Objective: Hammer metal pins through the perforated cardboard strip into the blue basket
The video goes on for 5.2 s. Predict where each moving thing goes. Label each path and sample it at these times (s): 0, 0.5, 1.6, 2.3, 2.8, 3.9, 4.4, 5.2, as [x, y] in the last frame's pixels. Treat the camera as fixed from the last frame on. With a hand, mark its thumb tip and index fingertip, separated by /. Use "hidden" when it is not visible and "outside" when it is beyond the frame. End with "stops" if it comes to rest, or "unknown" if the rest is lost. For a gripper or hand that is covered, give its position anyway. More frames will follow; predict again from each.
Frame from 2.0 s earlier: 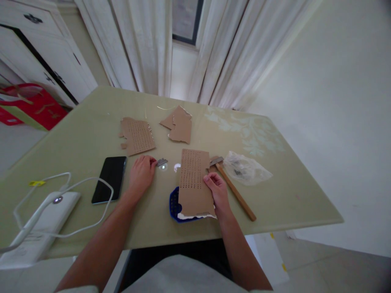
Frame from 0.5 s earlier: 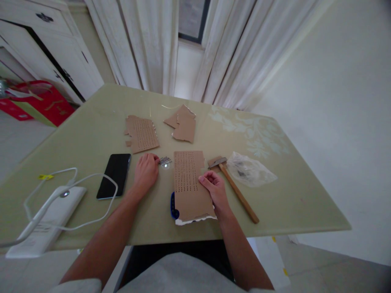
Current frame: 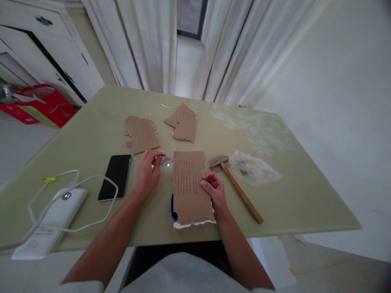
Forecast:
thin metal pin: [164, 155] [171, 175] [173, 193] [174, 193] [173, 192] [174, 192] [174, 192] [178, 190]
left hand: [159, 156]/[163, 157] [166, 174]/[168, 175] [168, 193]/[171, 193] [169, 193]/[173, 194] [169, 193]/[173, 193] [169, 193]/[173, 194] [168, 193]/[173, 193] [173, 193]/[176, 193]
right hand: [201, 181]/[206, 180] [202, 179]/[205, 179] [201, 180]/[204, 180] [202, 180]/[204, 179] [202, 180]/[204, 180] [201, 179]/[204, 180] [201, 179]/[204, 180] [228, 175]/[227, 173]

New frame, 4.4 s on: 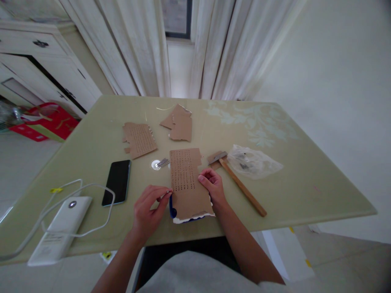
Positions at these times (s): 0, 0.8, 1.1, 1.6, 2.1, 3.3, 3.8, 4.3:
wooden-handled hammer: [240, 184] [239, 183] [240, 173] [216, 195] [215, 197] [215, 195] [213, 197] [210, 198]
left hand: [167, 193]/[171, 193] [172, 193]/[174, 193] [172, 193]/[175, 192] [172, 193]/[175, 193] [171, 193]/[175, 194] [175, 197]/[174, 187] [175, 196]/[175, 182] [175, 195]/[176, 183]
right hand: [199, 176]/[202, 177] [228, 170]/[227, 168] [232, 165]/[229, 169] [201, 195]/[201, 195] [199, 195]/[200, 194] [200, 194]/[200, 192] [198, 196]/[198, 195] [194, 196]/[195, 194]

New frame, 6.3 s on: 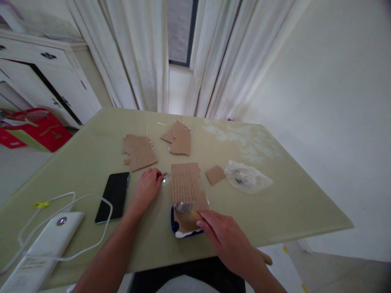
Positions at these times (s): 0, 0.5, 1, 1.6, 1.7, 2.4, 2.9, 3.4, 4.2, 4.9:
wooden-handled hammer: [214, 228] [220, 235] [219, 236] [219, 234] [219, 235] [224, 208] [218, 208] [218, 209] [218, 208] [213, 213]
thin metal pin: [164, 175] [165, 170] [178, 200] [180, 201] [180, 201] [181, 201] [180, 202] [180, 201] [181, 201] hidden
left hand: [161, 176]/[161, 177] [165, 173]/[163, 174] [174, 201]/[175, 201] [178, 203]/[180, 203] [178, 203]/[180, 203] [177, 203]/[180, 204] [176, 203]/[179, 206] [176, 203]/[178, 205] [177, 205]/[179, 205] [181, 210]/[177, 194]
right hand: [200, 221]/[197, 222] [206, 228]/[200, 229] [206, 228]/[201, 233] [205, 228]/[200, 230] [205, 229]/[201, 231] [211, 207]/[205, 204] [203, 205]/[200, 206] [203, 206]/[200, 206] [202, 208]/[199, 206] [200, 209]/[198, 210]

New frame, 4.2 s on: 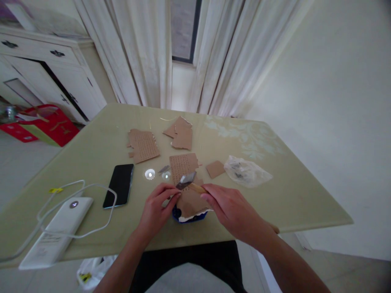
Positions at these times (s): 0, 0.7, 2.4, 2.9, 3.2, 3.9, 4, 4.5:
wooden-handled hammer: [216, 197] [211, 203] [223, 212] [225, 215] [233, 221] stops
left hand: [177, 194]/[180, 195] [181, 200]/[178, 185] [180, 195]/[178, 181] [184, 202]/[179, 183] [190, 199]/[183, 180] [166, 171]/[164, 172] [167, 169]/[167, 169] [170, 169]/[170, 170]
right hand: [201, 196]/[198, 195] [199, 198]/[197, 200] [221, 206]/[213, 205] [220, 208]/[214, 210] [221, 213]/[214, 212] [218, 214]/[213, 217] stops

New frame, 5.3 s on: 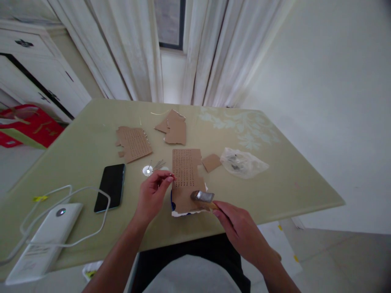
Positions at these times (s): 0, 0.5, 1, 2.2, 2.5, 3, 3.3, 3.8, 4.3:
wooden-handled hammer: [228, 217] [228, 217] [228, 217] [228, 218] [228, 218] [218, 195] [214, 193] [215, 189] [213, 192]
thin metal pin: [174, 177] [178, 182] [178, 183] [180, 186] stops
left hand: [171, 177]/[170, 177] [175, 182]/[176, 183] [175, 183]/[177, 183] [175, 184]/[179, 186] stops
right hand: [215, 210]/[209, 211] [216, 209]/[209, 211] [215, 210]/[209, 210] [215, 210]/[209, 211] [215, 210]/[209, 209] [206, 192]/[200, 189] [201, 189]/[198, 190] stops

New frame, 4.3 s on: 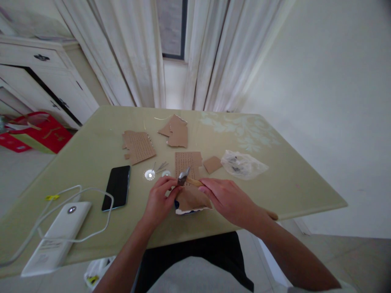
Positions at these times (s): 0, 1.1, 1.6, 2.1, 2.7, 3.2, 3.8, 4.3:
wooden-handled hammer: [214, 190] [212, 194] [210, 195] [224, 209] [226, 213] stops
thin metal pin: hidden hidden hidden hidden hidden [163, 159] [185, 183] [185, 184]
left hand: [180, 186]/[181, 188] [183, 193]/[179, 181] [182, 194]/[178, 180] [183, 196]/[178, 178] [155, 166]/[154, 167] [161, 163]/[163, 160] [182, 183]/[183, 183] [182, 183]/[184, 184]
right hand: [201, 187]/[199, 187] [200, 190]/[198, 193] [197, 192]/[196, 195] [210, 202]/[208, 206] [214, 205]/[210, 211] stops

